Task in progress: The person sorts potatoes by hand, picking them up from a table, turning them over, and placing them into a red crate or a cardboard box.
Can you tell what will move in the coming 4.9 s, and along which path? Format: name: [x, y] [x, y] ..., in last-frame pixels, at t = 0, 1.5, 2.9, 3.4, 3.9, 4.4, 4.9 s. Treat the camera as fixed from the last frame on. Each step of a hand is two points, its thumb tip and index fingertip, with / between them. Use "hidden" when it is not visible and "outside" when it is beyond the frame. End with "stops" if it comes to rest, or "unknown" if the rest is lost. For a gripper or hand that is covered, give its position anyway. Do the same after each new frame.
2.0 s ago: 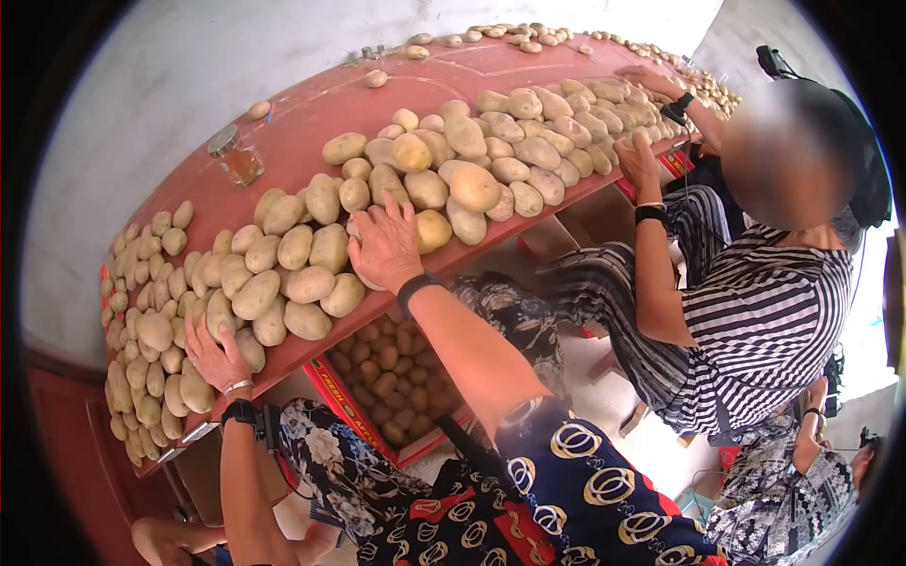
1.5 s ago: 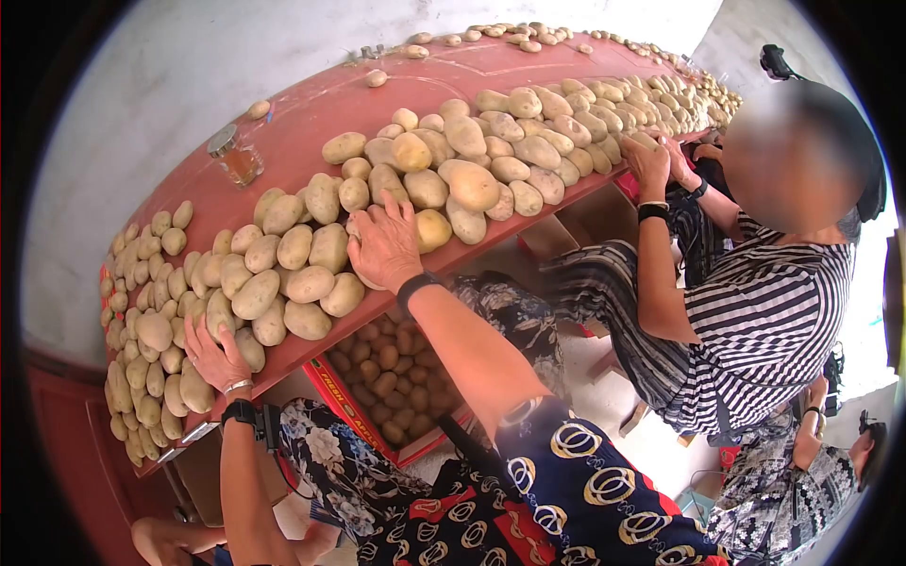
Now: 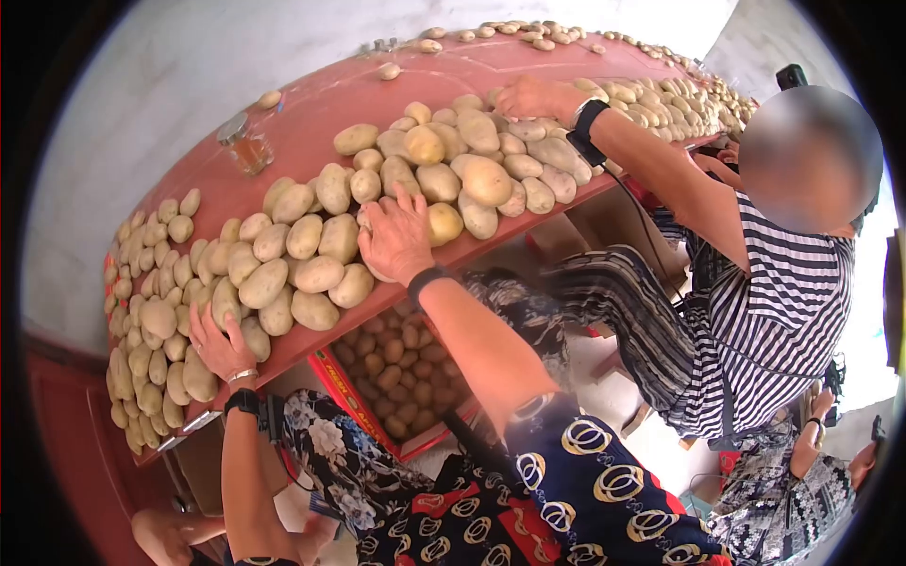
left hand: [225, 315]/[206, 302] [235, 310]/[209, 298] [239, 304]/[211, 293] [237, 293]/[211, 296] stops

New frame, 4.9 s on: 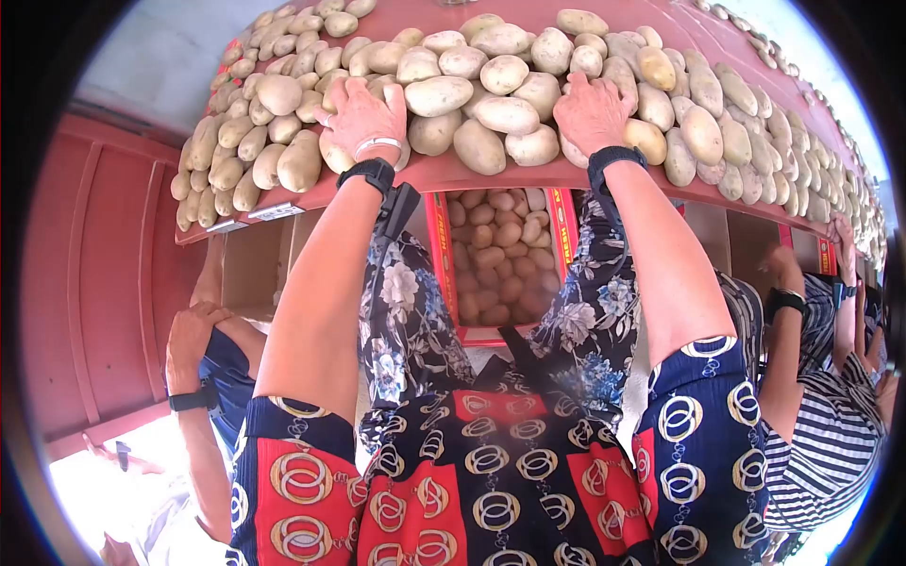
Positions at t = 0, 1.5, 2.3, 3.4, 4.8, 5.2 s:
left hand: [392, 87]/[360, 84] [391, 86]/[361, 88] [391, 87]/[360, 87] [391, 85]/[359, 85] [373, 107]/[367, 102] [375, 89]/[343, 94]
right hand: [572, 96]/[572, 80] [552, 84]/[572, 84] [563, 86]/[572, 87] unknown

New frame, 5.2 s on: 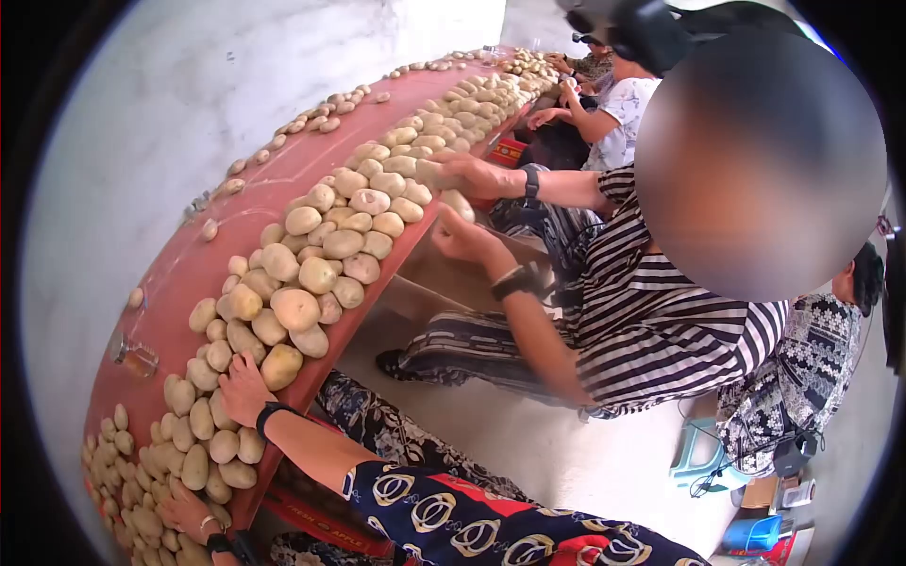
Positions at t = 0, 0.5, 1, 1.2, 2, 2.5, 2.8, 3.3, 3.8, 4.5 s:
right hand: [220, 396]/[227, 379] [220, 413]/[231, 389] [220, 404]/[227, 371] [215, 416]/[221, 381] [214, 426]/[213, 390] [221, 410]/[225, 375] [217, 414]/[221, 378] unknown

